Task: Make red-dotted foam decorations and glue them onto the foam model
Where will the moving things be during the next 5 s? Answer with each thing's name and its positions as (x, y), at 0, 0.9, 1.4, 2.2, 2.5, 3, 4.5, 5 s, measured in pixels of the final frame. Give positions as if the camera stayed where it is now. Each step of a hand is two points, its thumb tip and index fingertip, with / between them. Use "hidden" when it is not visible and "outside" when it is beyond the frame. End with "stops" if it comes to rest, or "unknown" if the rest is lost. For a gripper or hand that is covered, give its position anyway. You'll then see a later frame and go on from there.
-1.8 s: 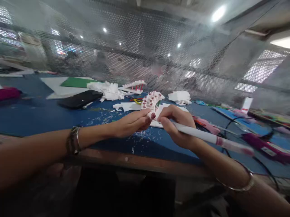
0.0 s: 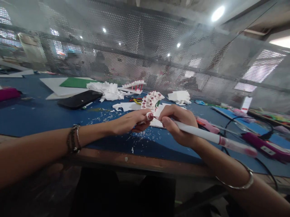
white marker with red cap: (206, 136) (203, 130) (202, 132) (202, 129) (208, 119) (156, 130) (148, 128) (148, 128)
small rolled white foam flower with red tip: (150, 116) (149, 120) (149, 118) (150, 117) (149, 117) (127, 83) (123, 84) (127, 86)
yellow and red handled scissors: (137, 101) (137, 101) (137, 101) (137, 101) (137, 101) (137, 101) (137, 101) (133, 92)
left hand: (154, 116)/(148, 124) (148, 125)/(144, 125) (149, 121)/(146, 123) (149, 118)/(148, 124) (151, 118)/(154, 122) (130, 87)/(129, 93) (126, 86)/(126, 90) (129, 88)/(131, 92)
right hand: (161, 118)/(161, 124) (159, 118)/(158, 123) (158, 119)/(158, 123) (158, 115)/(158, 120) (170, 104)/(168, 110) (163, 122)/(160, 122) (132, 99)/(133, 97) (133, 93)/(134, 89)

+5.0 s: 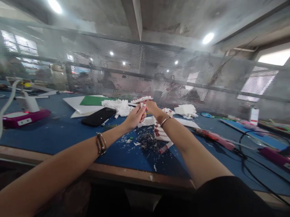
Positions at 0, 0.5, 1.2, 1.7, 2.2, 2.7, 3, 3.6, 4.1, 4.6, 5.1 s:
small rolled white foam flower with red tip: (142, 105) (142, 106) (153, 107) (156, 110) (158, 120) (159, 123) (160, 127) (161, 128) (159, 129) hidden hidden
yellow and red handled scissors: (145, 108) (154, 89) (186, 118) (175, 128) (172, 131) (173, 133) (172, 135) (171, 134) (171, 134) (174, 129) (174, 126)
left hand: (144, 107)/(146, 110) (144, 108)/(146, 111) (154, 108)/(158, 113) (157, 114)/(161, 119) (161, 121)/(158, 128) (160, 123)/(159, 130) (161, 126)/(158, 134) (163, 129)/(159, 135) (160, 128)/(157, 135) (137, 117)/(132, 121) (130, 117)/(132, 116)
right hand: (143, 108)/(144, 105) (154, 97)/(155, 94) (175, 129)/(175, 122) (165, 144)/(173, 132) (163, 146)/(171, 135) (165, 138)/(176, 139) (165, 140)/(172, 131) (171, 135)/(176, 136) (164, 135)/(176, 137) (166, 130)/(179, 136) (171, 126)/(183, 133)

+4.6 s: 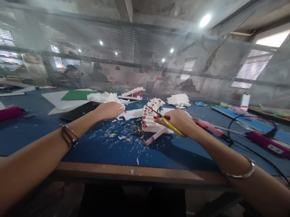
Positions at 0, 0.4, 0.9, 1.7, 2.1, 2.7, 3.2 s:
white marker with red cap: (155, 137) (155, 137) (155, 137) (155, 137) (155, 137) (155, 137) (133, 112)
yellow and red handled scissors: (164, 119) (164, 116) hidden hidden (134, 109) stops
white foam staircase model with red flowers and green pillars: (153, 116) (153, 116) (153, 116) (153, 116) (160, 115) (155, 111) (154, 114)
pink hot glue gun: (208, 127) (208, 127) (208, 127) (208, 127) (205, 125) (197, 111) (192, 104)
left hand: (124, 110)/(120, 115) (118, 110)/(120, 109) (121, 111)/(120, 111) (143, 112)/(143, 119) (157, 129)/(156, 125) (154, 123)/(145, 125) (138, 109)/(131, 112)
right hand: (154, 121)/(168, 126) (158, 117)/(172, 122) unknown

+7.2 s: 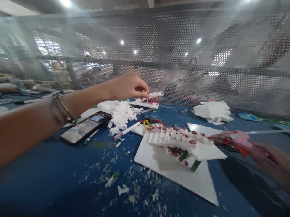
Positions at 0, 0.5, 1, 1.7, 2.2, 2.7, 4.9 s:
white foam staircase model with red flowers and green pillars: (179, 148) (179, 148) (181, 149) (178, 148) (178, 150) (180, 151) (191, 155)
pink hot glue gun: (238, 142) (236, 142) (237, 143) (239, 139) (227, 145) (221, 146) (256, 153)
left hand: (150, 97)/(147, 99) (159, 105)/(154, 110) (184, 140)/(186, 128) (176, 139)/(187, 136) (174, 137)/(183, 133) (175, 140)/(182, 135) (189, 149)/(197, 131)
right hand: (249, 154)/(244, 148) (248, 155)/(244, 150) (251, 153)/(245, 149) (257, 155)/(251, 148) (226, 161)/(253, 171) (216, 161)/(224, 156) (265, 146)/(269, 148)

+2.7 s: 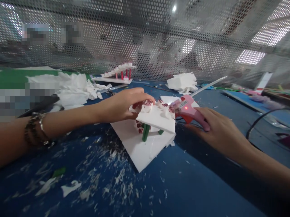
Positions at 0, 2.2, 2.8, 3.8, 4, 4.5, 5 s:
small rolled white foam flower with red tip: hidden hidden hidden (153, 109) (158, 107) (159, 108) (240, 95)
white foam staircase model with red flowers and green pillars: (150, 124) (155, 123) stops
pink hot glue gun: (188, 110) (212, 110) (220, 115) stops
left hand: (144, 112)/(152, 106) (153, 117)/(163, 93) (160, 155)/(190, 78) (164, 88)/(193, 80) (165, 86)/(190, 81) (170, 91)/(174, 91) (145, 91)/(145, 85)
right hand: (183, 125)/(190, 119) (223, 102)/(224, 104) (152, 142)/(131, 139) unknown

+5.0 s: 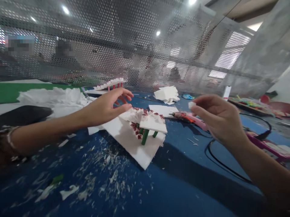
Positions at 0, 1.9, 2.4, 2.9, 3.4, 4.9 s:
left hand: (133, 105)/(133, 99) (127, 112)/(130, 110) (128, 113)/(131, 111) (129, 115)/(131, 111) (128, 116)/(130, 112) (127, 117)/(130, 113)
right hand: (185, 109)/(187, 105) (150, 130)/(146, 127) (153, 130)/(151, 129) (152, 130)/(149, 127) (151, 130)/(149, 129) (161, 129)/(157, 134)

